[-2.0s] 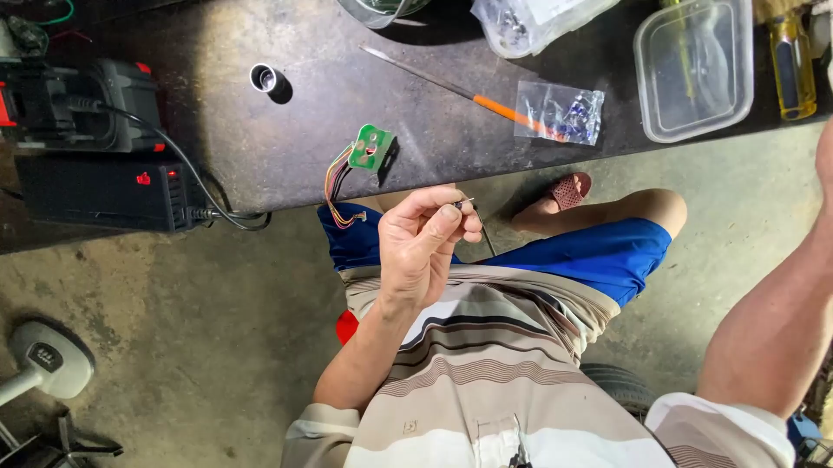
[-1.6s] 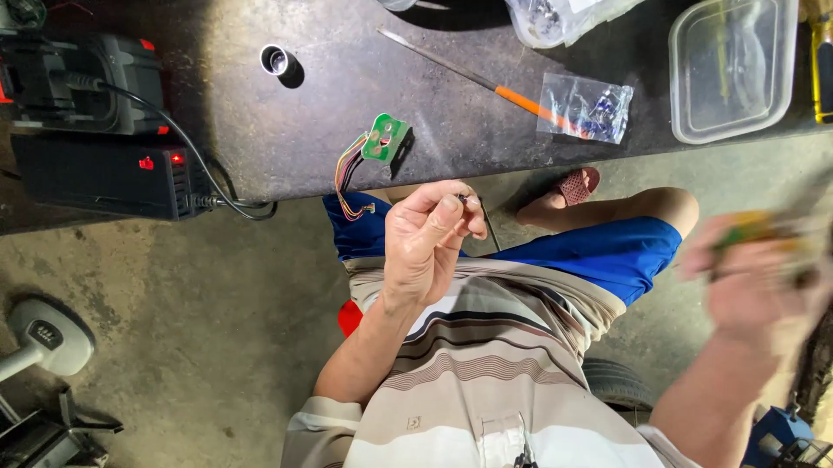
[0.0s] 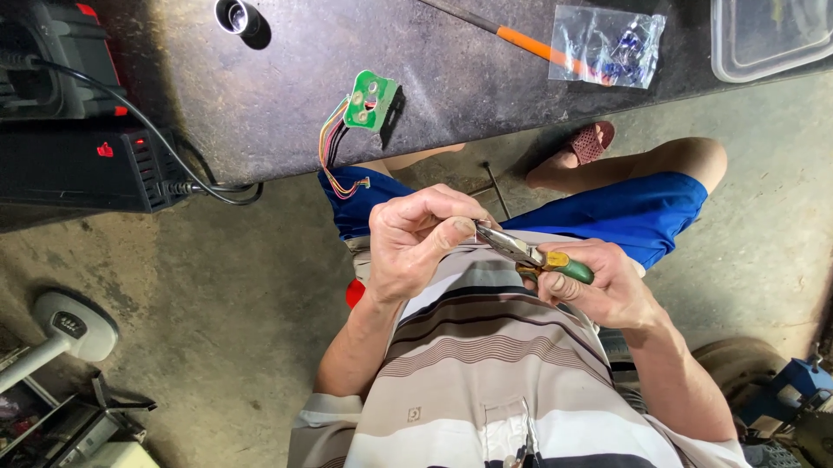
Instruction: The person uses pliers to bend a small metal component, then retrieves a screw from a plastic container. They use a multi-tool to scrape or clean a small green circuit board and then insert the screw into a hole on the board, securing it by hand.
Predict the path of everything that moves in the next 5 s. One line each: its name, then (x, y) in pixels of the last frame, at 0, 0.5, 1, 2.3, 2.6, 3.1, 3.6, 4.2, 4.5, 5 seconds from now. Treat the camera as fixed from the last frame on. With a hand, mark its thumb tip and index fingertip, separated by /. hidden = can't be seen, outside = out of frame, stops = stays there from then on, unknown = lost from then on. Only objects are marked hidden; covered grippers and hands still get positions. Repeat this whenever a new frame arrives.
small metal component with wire legs: (475, 225) (477, 228) (476, 221) (460, 221) (455, 212) (456, 209) (463, 217) (461, 232) (459, 233) (448, 220)
pliers with green and yellow handles: (534, 256) (533, 256) (532, 255) (517, 258) (506, 256) (503, 255) (506, 261) (509, 274) (507, 275) (498, 265)
left hand: (475, 224)/(483, 216) (477, 229)/(487, 219) (472, 221)/(479, 210) (457, 225)/(459, 215) (455, 218)/(451, 208) (454, 215)/(454, 211) (463, 221)/(463, 218) (464, 238)/(457, 229) (460, 238)/(456, 231) (452, 224)/(446, 217)
right hand: (541, 280)/(545, 305) (537, 277)/(543, 300) (534, 275)/(529, 297) (524, 283)/(515, 302) (504, 281)/(503, 290) (497, 278)/(502, 283) (503, 282)/(520, 288) (505, 290)/(521, 297) (502, 292)/(521, 302) (501, 288)/(498, 298)

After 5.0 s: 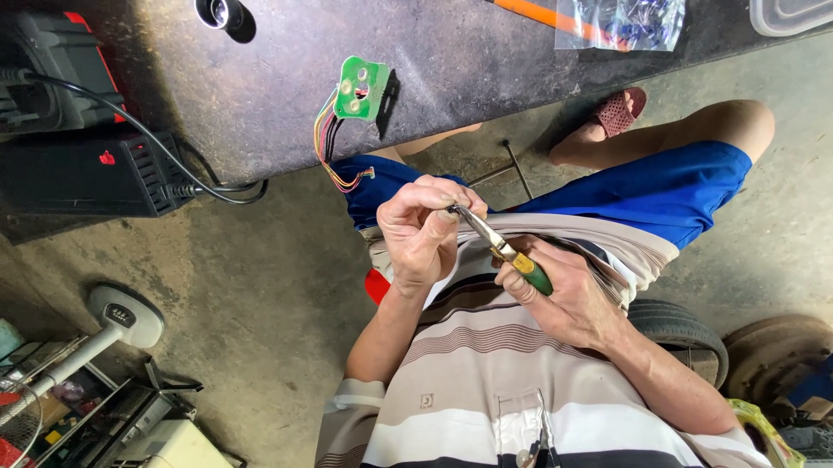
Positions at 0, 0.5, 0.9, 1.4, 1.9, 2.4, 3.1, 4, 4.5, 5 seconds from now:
small metal component with wire legs: (452, 208) (453, 203) (454, 206) (462, 210) (468, 217) (468, 220) (455, 197) (420, 193) (439, 117) (461, 25)
pliers with green and yellow handles: (509, 252) (511, 248) (535, 225) (539, 226) (540, 229) (539, 228) (582, 221) outside outside outside
left hand: (456, 211)/(450, 205) (456, 208)/(452, 203) (455, 208)/(455, 203) (462, 211)/(462, 206) (467, 219)/(467, 212) (466, 222)/(468, 216) (446, 202)/(452, 196) (408, 205)/(401, 204) (529, 86)/(472, 59) (381, 85)/(312, 29)
right hand: (511, 277)/(509, 286) (505, 269)/(524, 279) (536, 216)/(547, 218) (550, 213)/(547, 204) (550, 211)/(553, 211) (537, 209)/(556, 210) (564, 228)/(558, 212) unknown

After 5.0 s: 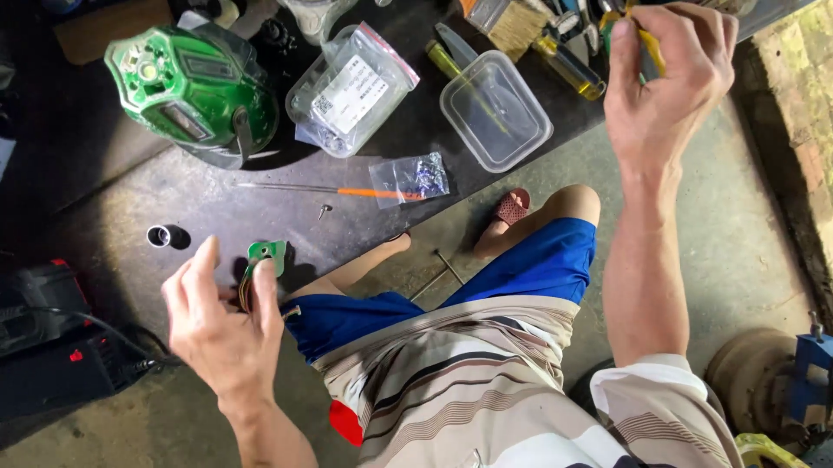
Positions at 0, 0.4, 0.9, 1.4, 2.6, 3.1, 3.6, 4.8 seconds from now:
green circuit board with wires: (267, 256) (272, 292) (280, 295) (282, 289) (213, 234) stops
clear plastic lid: (496, 110) (481, 129) (496, 75) (342, 102) (326, 104) (260, 67) (339, 73) (347, 89)
small clear bag of blue components: (410, 179) (410, 179) (410, 179) (410, 179) (409, 160) (384, 143) hidden hidden
left hand: (269, 261)/(221, 243) (273, 293)/(260, 275) (273, 313)/(258, 289) (278, 308)/(256, 285) (269, 222)/(225, 205) (254, 128)/(224, 106) (309, 140)/(294, 121) (297, 155)/(274, 128)
right hand: (620, 20)/(624, 18) (451, 101)/(478, 51) (510, 13)/outside (364, 36)/(385, 67) (427, 156)/(423, 152) (422, 126)/(410, 123) (370, 115)/(371, 112) (381, 76)/(378, 36)

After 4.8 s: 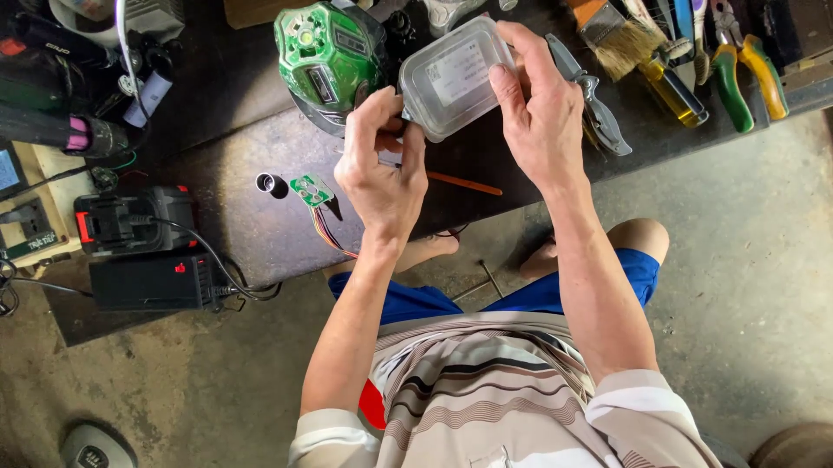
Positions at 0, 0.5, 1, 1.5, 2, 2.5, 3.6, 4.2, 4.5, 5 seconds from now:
clear plastic lid: (458, 78) (454, 79) (452, 82) (467, 115) (471, 128) (472, 122) (467, 116) (488, 117) (481, 119) (477, 130)
clear plastic container holding labelled bags: (457, 85) (453, 85) (451, 89) (465, 123) (469, 134) (469, 128) (465, 121) (489, 123) (484, 125) (481, 135)
left hand: (406, 127)/(397, 98) (426, 117)/(438, 118) (416, 97)/(409, 68) (429, 90)/(444, 85) (434, 97)/(459, 81) (438, 85)/(447, 80) (434, 81)/(445, 77) (451, 99)/(461, 71) (462, 77)/(444, 73) (442, 103)/(440, 105)
right hand: (496, 69)/(501, 33) (492, 61)/(481, 33) (479, 67)/(475, 36) (478, 110)/(507, 112) (499, 88)/(487, 82) (498, 87)/(481, 80) (528, 114)/(500, 111) (523, 81)/(516, 65) (499, 60)/(504, 92) (491, 76)/(496, 81)

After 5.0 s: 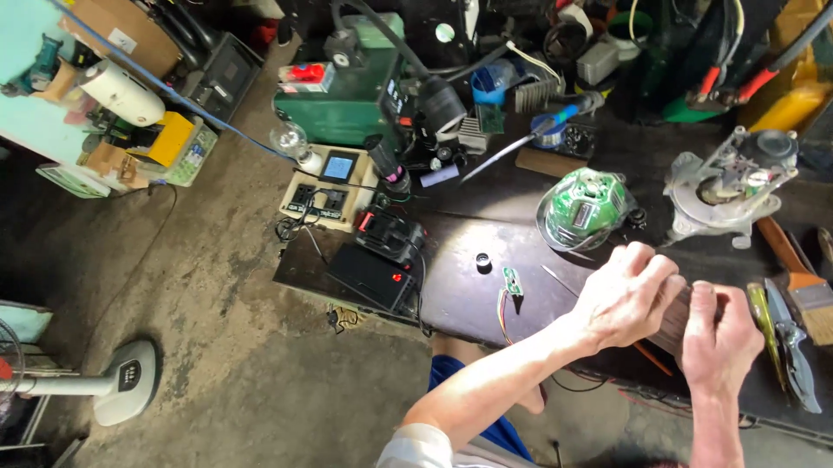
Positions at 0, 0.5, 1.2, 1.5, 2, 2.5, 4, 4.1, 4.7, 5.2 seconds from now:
green circuit board with wires: (512, 281) (512, 281) (512, 281) (512, 281) (512, 281) (512, 281) (527, 288) (529, 313) (524, 336) (525, 333)
clear plastic lid: (670, 316) (667, 328) (717, 344) (676, 439) (666, 460) hidden hidden hidden hidden hidden
clear plastic container holding labelled bags: (670, 321) (667, 333) (717, 350) (675, 445) (664, 464) hidden hidden hidden hidden hidden
metal folding knife: (789, 341) (789, 341) (789, 341) (789, 341) (789, 341) (789, 341) hidden hidden (606, 353) (588, 342)
left hand: (678, 283)/(668, 283) (665, 257)/(648, 278) (698, 302)/(689, 305) (710, 409)/(697, 405) (666, 432)/(652, 423) (519, 358)/(522, 355) (539, 299)/(523, 266) (540, 323)/(522, 285) (530, 345)/(515, 312) (532, 338)/(516, 311)
right hand: (706, 285)/(703, 290) (704, 297)/(706, 300) (773, 353)/(759, 354) (705, 461)/(704, 434) (700, 462)/(673, 467) outside unknown

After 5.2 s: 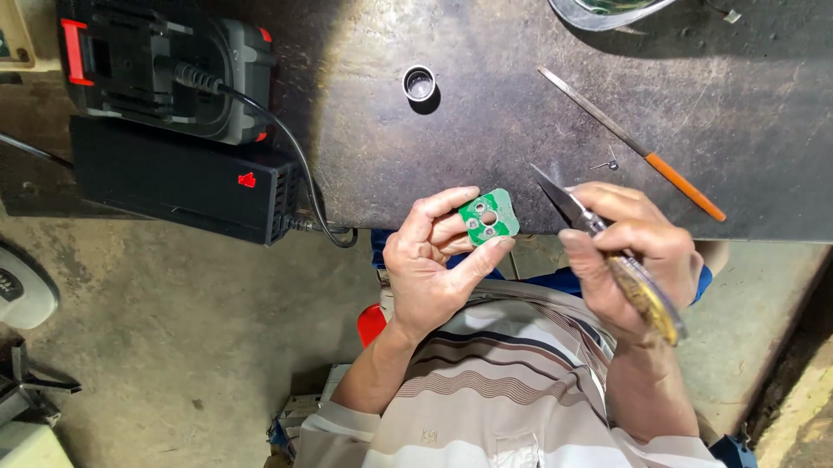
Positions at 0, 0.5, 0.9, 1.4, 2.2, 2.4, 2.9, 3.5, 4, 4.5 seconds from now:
small metal component with wire legs: (612, 165) (612, 165) (612, 165) (612, 165) (612, 165) (612, 165) (612, 165) (604, 164) (546, 230) (560, 232)
green circuit board with wires: (488, 217) (489, 217) (495, 218) (494, 220) (517, 274) (517, 274) (516, 266) (519, 232) (544, 215) (538, 219)
metal folding knife: (609, 251) (676, 261) (764, 270) (805, 128) (804, 135) stops
left hand: (506, 244)/(473, 194) (507, 245)/(471, 195) (503, 249)/(475, 192) (504, 250)/(472, 190) (518, 281)/(521, 301) (515, 281)/(521, 302) (506, 271)/(494, 281) (513, 237)/(500, 242) (535, 223)/(522, 221) (538, 230)/(536, 236)
right hand: (570, 232)/(604, 249) (659, 253)/(648, 243) (736, 232)/(699, 267) (774, 136)/(829, 98) (538, 281)/(542, 287) (539, 279)/(541, 287) (598, 214)/(607, 216) (612, 165)/(619, 158) (549, 233)/(560, 232) (560, 231)/(568, 227)

